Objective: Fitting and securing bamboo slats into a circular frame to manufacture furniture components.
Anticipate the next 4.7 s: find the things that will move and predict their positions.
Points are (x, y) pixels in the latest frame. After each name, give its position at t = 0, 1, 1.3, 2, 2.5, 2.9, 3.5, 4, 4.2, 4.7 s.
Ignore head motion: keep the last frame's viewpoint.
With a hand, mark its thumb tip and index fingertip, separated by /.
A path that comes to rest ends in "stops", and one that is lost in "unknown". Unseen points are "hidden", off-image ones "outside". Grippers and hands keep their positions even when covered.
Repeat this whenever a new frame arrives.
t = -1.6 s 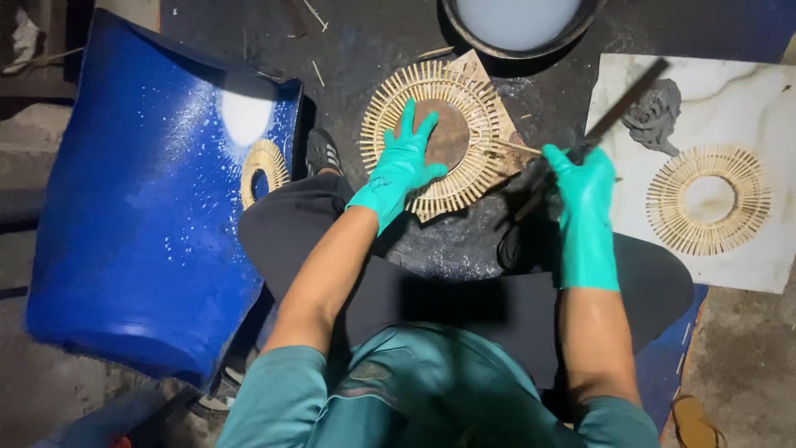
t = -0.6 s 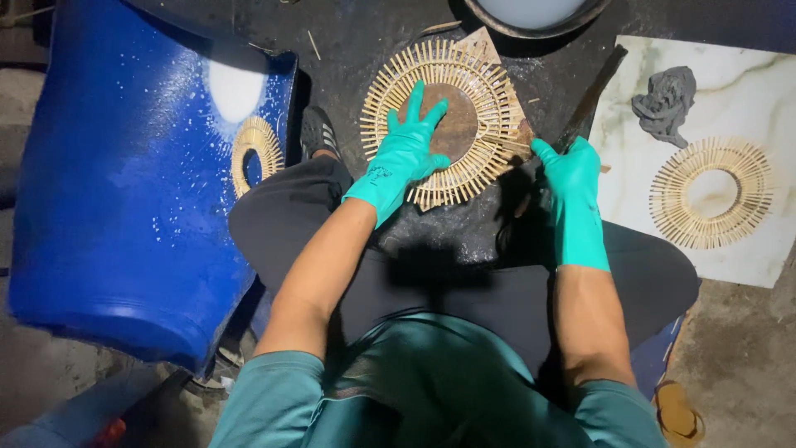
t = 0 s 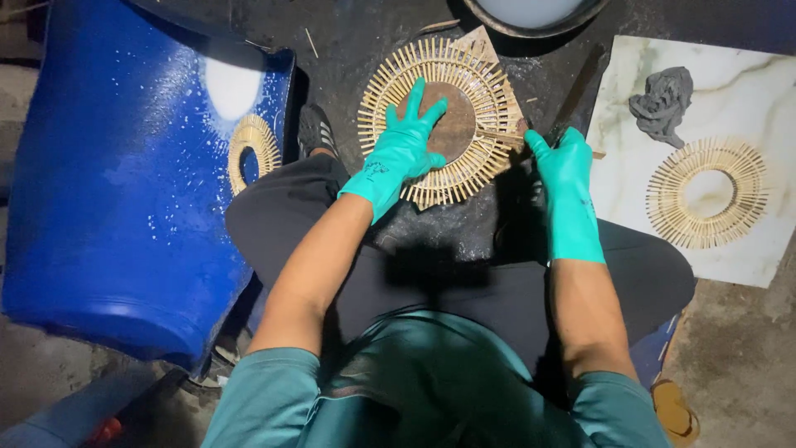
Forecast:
bamboo slat ring on round wooden disc: (438, 122) (438, 122) (432, 129) (415, 117) (445, 149) (434, 128) (443, 112) (434, 112) (432, 100) (437, 104)
long dark metal bar: (557, 137) (555, 144) (563, 138) (602, 85) (526, 158) stops
flat bamboo stick: (535, 142) (534, 145) (535, 125) hidden hidden hidden hidden hidden hidden hidden
left hand: (441, 165)/(447, 99) (439, 166)/(438, 101) (374, 134)/(344, 123) (439, 146)/(404, 89) (404, 120)/(386, 89) (434, 72)/(436, 72) (433, 47)/(434, 39) (444, 130)/(421, 60) (445, 119)/(421, 53) (437, 124)/(408, 54)
right hand: (528, 135)/(550, 138) (530, 140)/(552, 141) (547, 131)/(553, 136) (564, 109)/(571, 115) (523, 156)/(539, 161) (448, 79)/(467, 78) (456, 55)/(466, 53) (459, 81)/(487, 86) (461, 61)/(491, 68) (487, 75)/(515, 81)

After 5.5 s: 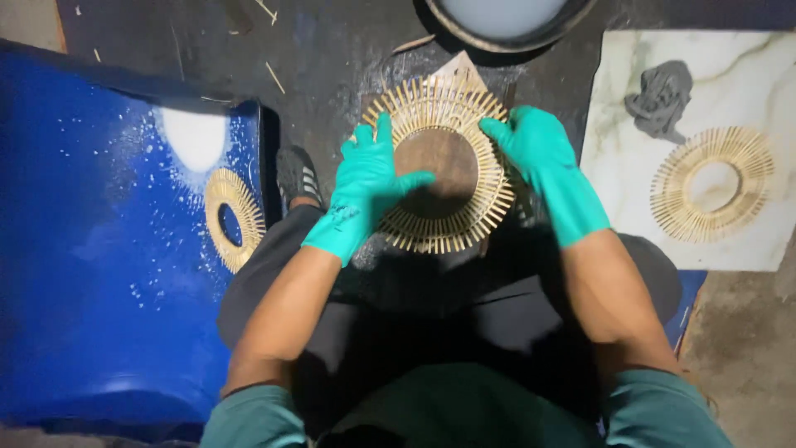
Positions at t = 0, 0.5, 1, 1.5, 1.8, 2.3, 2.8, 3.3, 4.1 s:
bamboo slat ring on round wooden disc: (434, 169) (451, 143) (517, 174) (487, 169) (411, 168) (406, 176) (409, 178) (401, 171) (418, 203)
left hand: (428, 179)/(379, 110) (365, 116)/(365, 130) (513, 218)/(517, 173) (472, 169)/(467, 136) (414, 160)/(418, 147) (430, 215)/(414, 135) (435, 214)/(415, 135) (411, 186)/(379, 147) (427, 212)/(417, 182)
right hand: (485, 125)/(511, 127) (477, 132)/(506, 132) (532, 93)/(511, 97) (649, 82)/(592, 87) (658, 101)/(600, 110) (575, 117)/(551, 126) (481, 165)/(494, 161) (472, 169)/(486, 164) (439, 155)/(450, 145)

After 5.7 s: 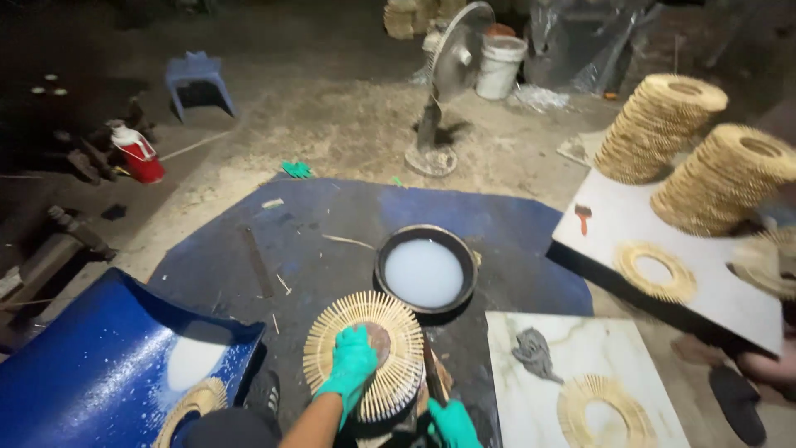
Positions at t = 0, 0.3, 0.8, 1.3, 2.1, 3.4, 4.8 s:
bamboo slat ring on round wooden disc: (364, 352) (369, 352) (374, 342) (371, 349) (375, 346) (381, 332) (380, 335)
long dark metal bar: (437, 392) (456, 416) (513, 368) (454, 428) (428, 363) (442, 401) (448, 413)
left hand: (374, 350)/(363, 334) (374, 346)/(372, 332) (390, 366)/(377, 319) (395, 372)/(388, 325) (395, 375)/(394, 328) (399, 360)/(399, 314) (402, 354)/(406, 328)
right hand: (431, 426)/(434, 427) (458, 390)/(453, 399) (516, 374)/(508, 356) (453, 412)/(450, 400) (415, 354)/(433, 352) (449, 391)/(444, 388) (444, 397)/(439, 395)

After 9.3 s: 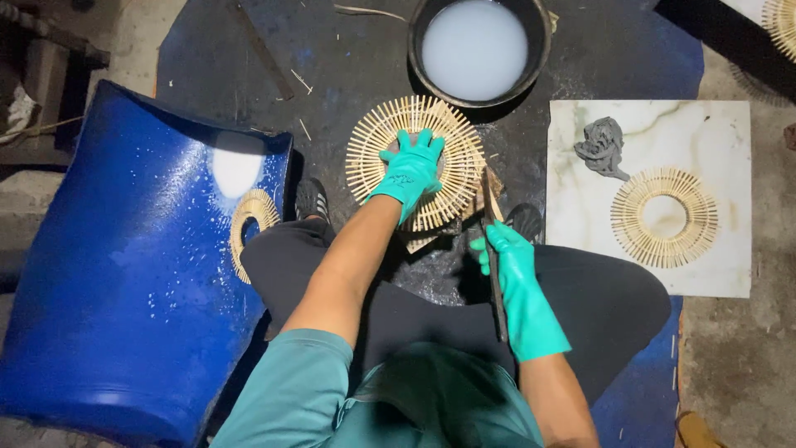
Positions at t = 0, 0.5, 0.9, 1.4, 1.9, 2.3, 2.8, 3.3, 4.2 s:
left hand: (434, 189)/(442, 145) (440, 174)/(443, 150) (441, 179)/(445, 153) (440, 188)/(441, 143) (442, 172)/(445, 148) (443, 187)/(444, 145) (441, 188)/(444, 142) (445, 180)/(448, 154) (438, 190)/(447, 148)

